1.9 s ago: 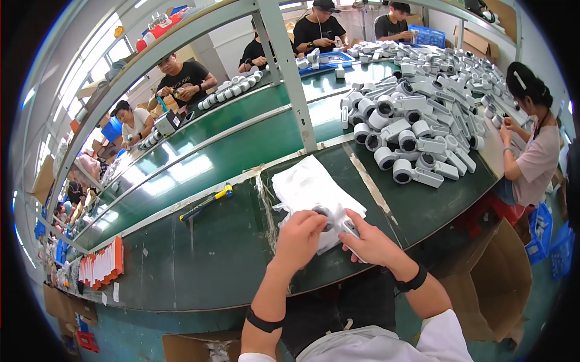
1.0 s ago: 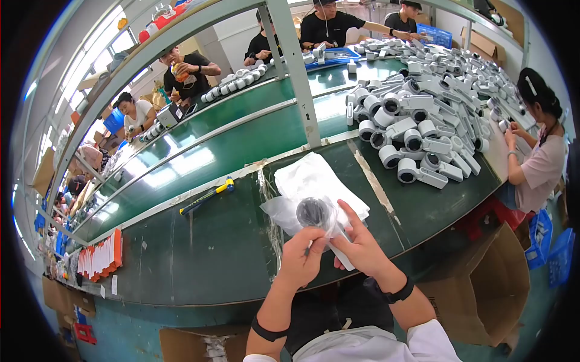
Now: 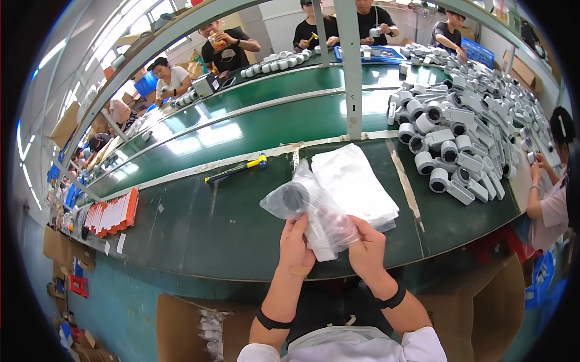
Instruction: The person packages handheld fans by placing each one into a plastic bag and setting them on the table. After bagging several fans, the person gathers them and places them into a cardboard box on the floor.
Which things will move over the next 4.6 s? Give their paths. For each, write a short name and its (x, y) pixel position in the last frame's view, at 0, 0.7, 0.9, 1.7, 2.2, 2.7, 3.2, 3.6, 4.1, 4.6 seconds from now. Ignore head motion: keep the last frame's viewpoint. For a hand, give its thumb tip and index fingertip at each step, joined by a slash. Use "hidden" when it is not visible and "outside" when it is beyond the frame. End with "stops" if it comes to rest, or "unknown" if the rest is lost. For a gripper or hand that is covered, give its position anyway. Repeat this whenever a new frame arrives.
white handheld fan: (304, 217) (229, 209) (218, 208) (223, 214) stops
white handheld fan: (449, 186) (449, 186) (449, 186) (444, 188) (433, 216) (396, 206) (399, 208) (404, 207) (410, 211) (385, 245)
clear plastic bag: (306, 214) (234, 212) (220, 211) (226, 215) stops
left hand: (301, 213)/(306, 203) (235, 222)/(214, 205) (220, 221)/(207, 208) (354, 236)/(353, 217) (363, 222)/(361, 218) (366, 216)/(366, 214) (365, 215)/(368, 217) (362, 213)/(365, 217) (361, 212)/(363, 211) (374, 210)/(380, 212)
right hand: (347, 224)/(343, 216) (332, 263)/(333, 257) (333, 262)/(334, 257) (447, 201)/(451, 187) (429, 222)/(431, 211) (371, 219)/(388, 206) (375, 219)/(390, 207) (379, 218)/(391, 210) (392, 227)/(405, 214) (389, 261)/(399, 220)

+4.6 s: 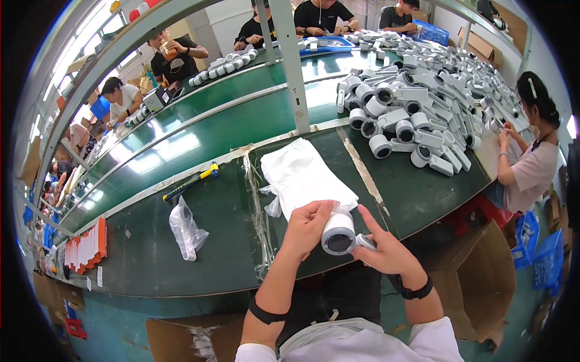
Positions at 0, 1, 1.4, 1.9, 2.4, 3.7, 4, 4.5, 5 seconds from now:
white handheld fan: (347, 237) (327, 218) (350, 201) (319, 212) (256, 224) (158, 246) (164, 232) stops
clear plastic bag: (313, 186) (317, 202) (346, 189) (318, 209) (251, 221) (158, 246) (164, 232) stops
left hand: (328, 203)/(336, 205) (337, 229)/(347, 218) (329, 229)/(332, 221) (319, 223)/(313, 211) (253, 221)/(271, 212) (164, 256)/(163, 257) (170, 242)/(163, 244) (168, 254)/(162, 248) (158, 258)/(156, 257)
right hand: (355, 252)/(358, 209) (336, 230)/(348, 195) (345, 209)/(348, 192) (322, 220)/(322, 202) (327, 231)/(323, 224) (309, 258)/(310, 254) (312, 256)/(314, 251) (313, 256)/(315, 252) unknown

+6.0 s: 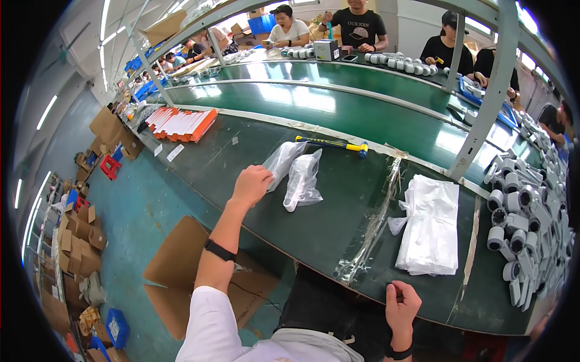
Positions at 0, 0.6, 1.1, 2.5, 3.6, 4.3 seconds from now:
white handheld fan: (513, 280) (513, 280) (513, 280) (459, 297) (450, 291) (456, 266)
left hand: (271, 179)/(270, 176) (294, 207)/(287, 208) (310, 225)/(309, 218) (422, 264)/(425, 254) (423, 253)/(421, 249) (434, 254)/(437, 251)
right hand: (391, 286)/(394, 284) (383, 286)/(386, 284) (501, 297)/(509, 294) (445, 298)/(448, 292) (435, 294)/(437, 288) (437, 266)/(445, 262)

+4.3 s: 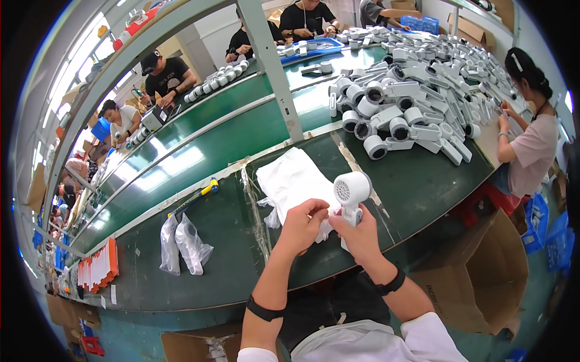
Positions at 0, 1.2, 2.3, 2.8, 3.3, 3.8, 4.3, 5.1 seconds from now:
white handheld fan: (351, 204) (341, 241) (348, 207) (290, 222) (177, 256) (157, 274) (162, 256) (160, 256)
clear plastic bag: (299, 192) (306, 189) (343, 209) (295, 222) (180, 258) (158, 274) (162, 256) (160, 256)
left hand: (323, 212)/(325, 206) (323, 207)/(326, 204) (344, 255)/(345, 238) (295, 226)/(302, 212) (196, 266)/(181, 257) (166, 285)/(158, 281) (168, 270)/(157, 266) (209, 278)/(208, 276)
right hand: (332, 218)/(340, 208) (346, 255)/(346, 214) (348, 214)/(357, 185) (332, 224)/(327, 218) (320, 264)/(321, 262) (320, 262)/(323, 261) (324, 261)/(326, 261) (431, 141)/(433, 124)

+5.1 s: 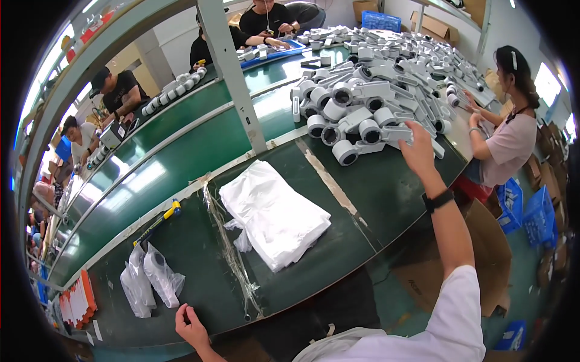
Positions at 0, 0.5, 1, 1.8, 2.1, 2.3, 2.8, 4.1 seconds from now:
white handheld fan: (383, 133) (379, 139) (412, 166) (365, 223) (350, 226) (335, 227) (325, 273) (317, 277)
left hand: (186, 308)/(185, 306) (187, 308)/(186, 305) (201, 304)/(197, 296) (291, 236)/(288, 233) (284, 229)/(283, 226) (277, 223)/(276, 220) (279, 239)/(280, 230) (287, 245)/(290, 241)
right hand: (402, 141)/(404, 124) (393, 144)/(390, 132) (402, 180)/(404, 171) (350, 249)/(355, 231) (338, 253)/(342, 234) (322, 255)/(325, 240) (334, 292)/(325, 275) (329, 293)/(322, 254)

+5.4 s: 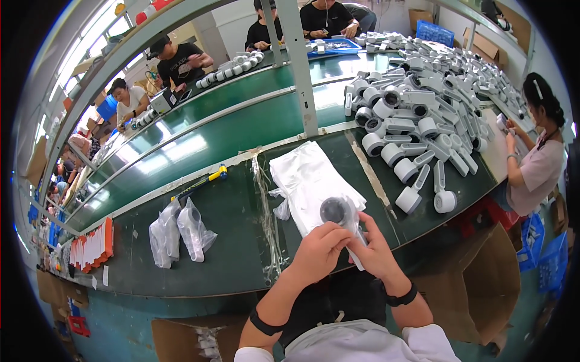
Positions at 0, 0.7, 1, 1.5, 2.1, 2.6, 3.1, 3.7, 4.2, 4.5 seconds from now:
white handheld fan: (193, 231) (193, 231) (193, 231) (193, 231) (193, 231) (193, 231) (182, 225) (189, 222) stops
white handheld fan: (343, 224) (329, 223) (296, 226) (267, 221) (185, 245) (203, 220) (195, 223) (201, 225) stops
clear plastic bag: (196, 232) (196, 232) (196, 232) (196, 232) (196, 232) (196, 232) (182, 225) (189, 222) stops
clear plastic bag: (333, 210) (331, 224) (299, 224) (270, 222) (187, 246) (204, 219) (197, 223) (202, 227) stops
left hand: (345, 239)/(348, 235) (328, 232)/(327, 221) (299, 223)/(309, 211) (275, 225)/(281, 213) (195, 265)/(182, 255) (216, 241)/(201, 236) (204, 243)/(190, 239) (306, 242)/(303, 226) (330, 222)/(328, 215) (330, 219)/(327, 214)
right hand: (347, 240)/(354, 214) (352, 225)/(333, 220) (335, 231)/(331, 227) (351, 243)/(345, 244) (329, 258)/(329, 256) (333, 256)/(334, 256) (330, 259)/(330, 258) (371, 246)/(371, 242) (451, 186)/(439, 174) (453, 195)/(444, 182)

